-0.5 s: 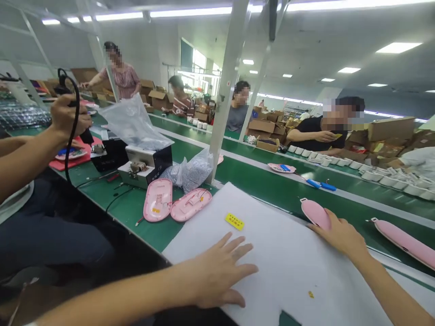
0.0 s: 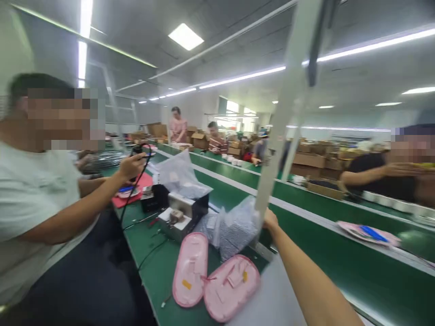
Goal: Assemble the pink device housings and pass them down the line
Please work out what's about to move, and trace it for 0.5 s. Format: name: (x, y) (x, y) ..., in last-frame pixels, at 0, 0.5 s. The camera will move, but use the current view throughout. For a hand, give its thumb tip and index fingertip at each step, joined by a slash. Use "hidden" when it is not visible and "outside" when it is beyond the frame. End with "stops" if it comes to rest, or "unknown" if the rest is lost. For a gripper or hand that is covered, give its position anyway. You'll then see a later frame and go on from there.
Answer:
open pink housing with circuit board and blue battery: (291, 232) (334, 264)
right hand: (251, 206)/(254, 212) (348, 259)/(355, 272)

